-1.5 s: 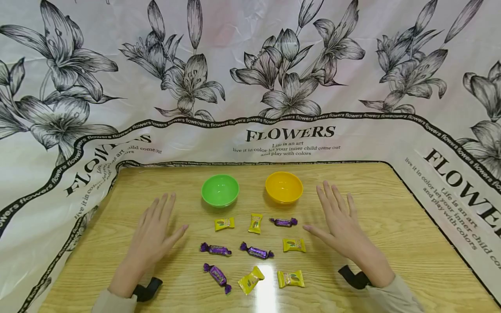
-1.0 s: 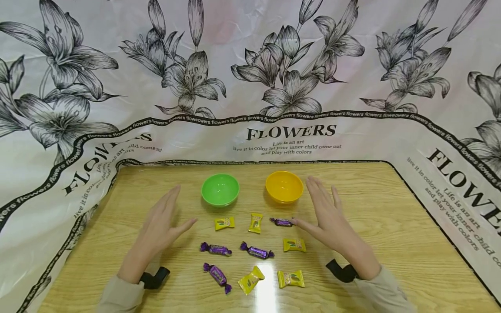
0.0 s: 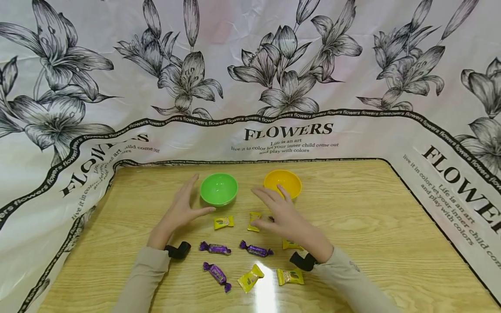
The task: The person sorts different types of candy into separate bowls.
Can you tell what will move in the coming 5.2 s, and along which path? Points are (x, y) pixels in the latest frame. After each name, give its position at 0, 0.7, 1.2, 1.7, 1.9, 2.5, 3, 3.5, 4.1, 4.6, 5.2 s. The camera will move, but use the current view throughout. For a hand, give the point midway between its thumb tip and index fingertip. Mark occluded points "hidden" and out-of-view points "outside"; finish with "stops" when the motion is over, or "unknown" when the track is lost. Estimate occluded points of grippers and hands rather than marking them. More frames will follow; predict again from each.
yellow wrapped candy: (224, 223) (224, 223) (222, 222) (220, 224) (220, 227) (222, 216) (220, 191) (217, 184) (216, 192) (217, 194) (221, 193)
right hand: (256, 206) (228, 220) (226, 224) (226, 224) (228, 226) (228, 219) (226, 195) (224, 186) (223, 190) (223, 192) (224, 182)

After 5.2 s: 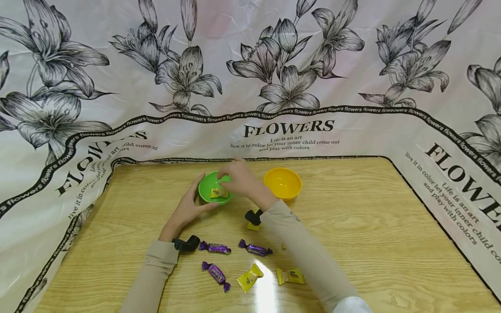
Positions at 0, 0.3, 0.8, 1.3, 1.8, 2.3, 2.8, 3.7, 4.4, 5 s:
yellow wrapped candy: (254, 224) (254, 224) (254, 224) (254, 224) (253, 221) (252, 223) (251, 223) (232, 192) (217, 187) (217, 189)
right hand: (223, 181) (229, 179) (246, 193) (255, 213) (260, 219) (258, 223) (257, 224) (237, 193) (225, 188) (222, 188)

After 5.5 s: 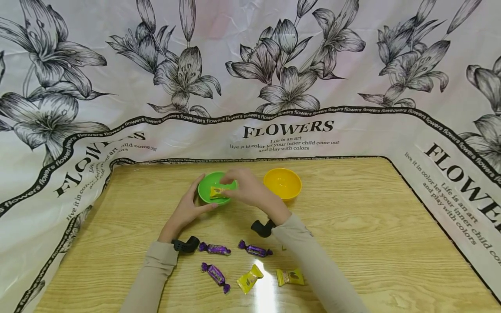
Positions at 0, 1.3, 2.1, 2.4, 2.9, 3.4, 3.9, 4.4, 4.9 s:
yellow wrapped candy: (250, 279) (250, 279) (246, 283) (244, 274) (232, 241) (217, 197) (215, 192) stops
right hand: (225, 189) (251, 278) (252, 279) (248, 272) (236, 241) (222, 198) (220, 192) (220, 197) (219, 197)

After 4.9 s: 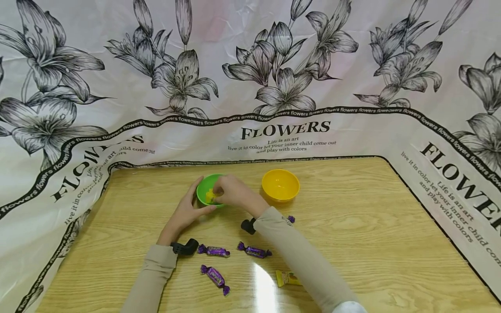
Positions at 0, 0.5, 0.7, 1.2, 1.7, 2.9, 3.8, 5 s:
yellow wrapped candy: (287, 279) (287, 279) (287, 279) (287, 279) (287, 279) (277, 258) (245, 205) (215, 188)
right hand: (218, 198) (227, 199) (234, 202) (255, 226) (286, 265) (282, 258) (248, 209) (219, 189)

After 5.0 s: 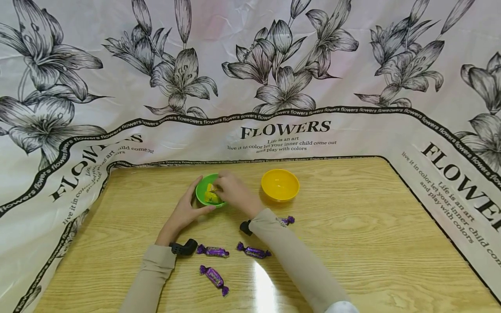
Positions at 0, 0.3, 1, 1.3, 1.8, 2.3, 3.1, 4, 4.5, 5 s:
yellow wrapped candy: (289, 244) (289, 244) (289, 244) (289, 244) (289, 244) (292, 246) (286, 241) (242, 198) (218, 193) (215, 199)
right hand: (218, 188) (218, 189) (231, 178) (244, 180) (271, 205) (295, 247) (291, 241) (246, 200) (223, 195) (222, 198)

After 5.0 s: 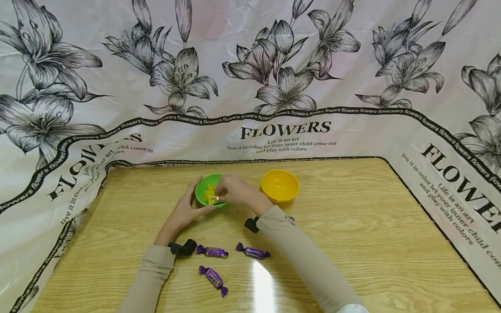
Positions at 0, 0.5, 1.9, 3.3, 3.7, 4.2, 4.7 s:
purple twist-wrapped candy: (213, 251) (213, 251) (213, 251) (212, 259) (213, 258) (231, 249) (257, 214)
left hand: (212, 190) (213, 190) (250, 171) (280, 183) stops
right hand: (221, 197) (220, 195) (220, 249) (221, 257) (223, 257) (240, 247) (264, 215)

